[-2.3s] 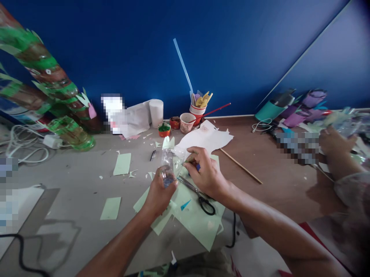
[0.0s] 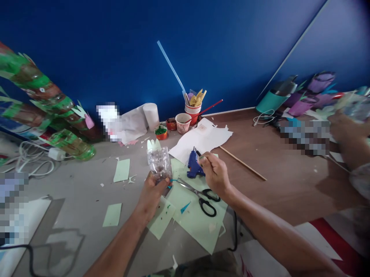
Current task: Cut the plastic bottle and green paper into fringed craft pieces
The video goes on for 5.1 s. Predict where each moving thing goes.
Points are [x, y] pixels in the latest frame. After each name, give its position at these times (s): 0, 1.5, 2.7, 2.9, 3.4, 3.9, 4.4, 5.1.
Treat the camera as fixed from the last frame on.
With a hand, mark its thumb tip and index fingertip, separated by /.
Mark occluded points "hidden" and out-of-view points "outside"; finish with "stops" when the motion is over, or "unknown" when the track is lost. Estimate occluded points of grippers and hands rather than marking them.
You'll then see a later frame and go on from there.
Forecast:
clear cut plastic bottle: [159, 163] [155, 160] [153, 158] [149, 156] [151, 156] [159, 159] stops
left hand: [170, 177]/[167, 174] [167, 174]/[164, 172] [162, 173]/[159, 169] [159, 170]/[155, 164] [160, 171]/[153, 162] [165, 175]/[153, 162] [166, 176]/[158, 163] [167, 175]/[159, 163]
right hand: [202, 158]/[201, 167] [195, 162]/[190, 164] [196, 166]/[190, 159] [195, 166]/[192, 162] [197, 164]/[191, 159] [196, 166]/[191, 161] [199, 163]/[193, 163] [202, 169]/[194, 166]

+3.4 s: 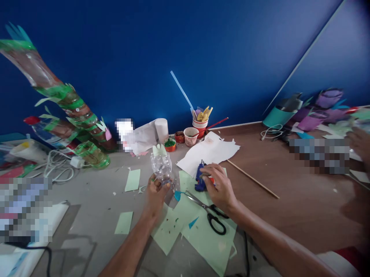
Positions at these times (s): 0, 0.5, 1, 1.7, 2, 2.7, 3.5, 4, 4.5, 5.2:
clear cut plastic bottle: [162, 168] [169, 171] [171, 171] [171, 173] [171, 172] [169, 170] [161, 165] [165, 167] stops
left hand: [170, 182]/[163, 173] [174, 187]/[163, 173] [175, 187]/[168, 175] [176, 187]/[168, 175] [176, 187]/[167, 172] [173, 185]/[165, 173] [167, 181]/[162, 172] [169, 183]/[156, 169] [168, 182]/[155, 169] [175, 190]/[176, 185]
right hand: [205, 177]/[200, 172] [205, 180]/[200, 174] [208, 176]/[202, 176] [210, 183]/[203, 179] [210, 178]/[206, 168] [209, 175]/[206, 173] [196, 189]/[190, 189] [192, 195]/[187, 194] [191, 197]/[187, 197] [192, 193]/[189, 194]

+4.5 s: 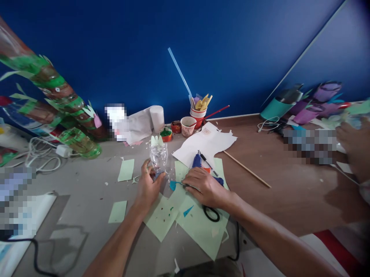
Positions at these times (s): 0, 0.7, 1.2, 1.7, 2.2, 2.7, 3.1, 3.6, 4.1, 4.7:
small green paper rectangle: [117, 212] [117, 212] [117, 212] [117, 212] [117, 212] [121, 207] [120, 206] [147, 199] [125, 169] [163, 188]
small green paper rectangle: [126, 170] [126, 170] [126, 170] [126, 170] [126, 170] [126, 170] [126, 170] [126, 170] [130, 166] [165, 187]
blue paper scrap: [173, 185] [173, 185] [173, 186] [173, 181] [211, 245] hidden hidden hidden hidden hidden
left hand: [163, 172]/[150, 159] [170, 180]/[171, 175] [166, 181]/[170, 181] [164, 181]/[173, 177] [205, 239]/[215, 242] [123, 209]/[120, 212] [118, 209]/[122, 205] [146, 204]/[154, 188] [128, 175]/[130, 165] [164, 197]/[168, 191]
right hand: [187, 186]/[182, 187] [188, 183]/[185, 184] [189, 180]/[186, 181] [190, 179]/[186, 179] stops

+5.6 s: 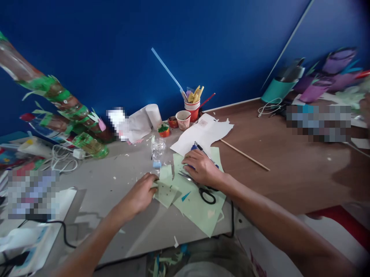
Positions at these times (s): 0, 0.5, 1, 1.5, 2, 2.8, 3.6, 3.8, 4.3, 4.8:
black-handled scissors: [200, 188] [200, 188] [200, 188] [200, 189] [204, 188] [170, 168] [177, 180] [178, 172] [182, 163] [183, 163]
small green paper rectangle: [155, 185] [163, 172] [159, 165] [156, 168] [155, 170] [151, 167] [152, 165] [156, 167] [165, 173] [172, 175]
small green paper rectangle: [156, 184] [163, 172] [159, 165] [156, 168] [155, 170] [152, 167] [153, 165] [157, 167] [164, 170] [164, 169]
speckled green paper square: [166, 191] [178, 182] [171, 182] stops
left hand: [156, 186]/[161, 182] [168, 174]/[167, 161] [167, 167]/[160, 157] [162, 169]/[159, 169] [162, 169]/[160, 170] [159, 169]/[157, 167] [159, 167]/[157, 167] [163, 169]/[160, 165] [172, 176]/[171, 178] [174, 179]/[171, 184]
right hand: [185, 165]/[183, 167] [189, 161]/[185, 160] [193, 151]/[188, 147] [204, 194]/[202, 189] [215, 194]/[209, 186] [175, 180]/[168, 170] [175, 187]/[169, 172] [177, 180]/[173, 168] [181, 173]/[179, 160] [182, 174]/[184, 161]

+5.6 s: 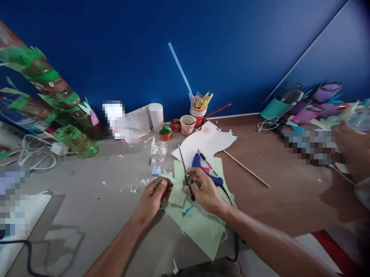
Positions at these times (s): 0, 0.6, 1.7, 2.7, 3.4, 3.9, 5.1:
black-handled scissors: [187, 178] [183, 182] [190, 176] [178, 192] stops
small green paper rectangle: [166, 182] [164, 178] [169, 182] [160, 177] [161, 178] [158, 176] [161, 179]
small green paper rectangle: [166, 182] [164, 178] [169, 182] [160, 177] [161, 178] [158, 176] [161, 179]
left hand: [168, 182]/[170, 189] [160, 177]/[159, 183] [167, 181]/[168, 184] [161, 177]/[159, 179] [167, 181]/[164, 183] [165, 181]/[160, 183] [166, 181]/[166, 183]
right hand: [184, 189]/[186, 174] [183, 194]/[179, 182] [186, 187]/[185, 172] [181, 203]/[176, 187] stops

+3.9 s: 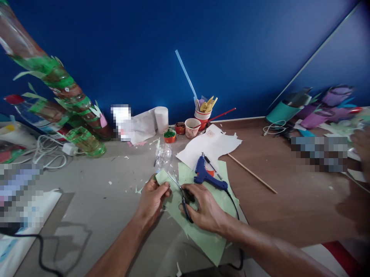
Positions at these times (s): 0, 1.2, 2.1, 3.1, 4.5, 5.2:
black-handled scissors: [182, 193] [182, 195] [181, 196] [181, 195] [179, 201] [177, 202]
small green paper rectangle: [163, 178] [166, 180] [165, 180] [164, 180] [157, 173] [158, 175]
small green paper rectangle: [163, 178] [166, 180] [165, 180] [164, 180] [157, 173] [158, 175]
left hand: [170, 182]/[165, 184] [171, 182]/[171, 185] [172, 182]/[171, 185] [171, 181]/[170, 183] [154, 171]/[152, 177] [154, 171]/[152, 177]
right hand: [186, 204]/[180, 190] [186, 205]/[180, 192] [185, 205]/[179, 193] [186, 203]/[179, 192] [184, 209]/[176, 200] [183, 213]/[178, 203]

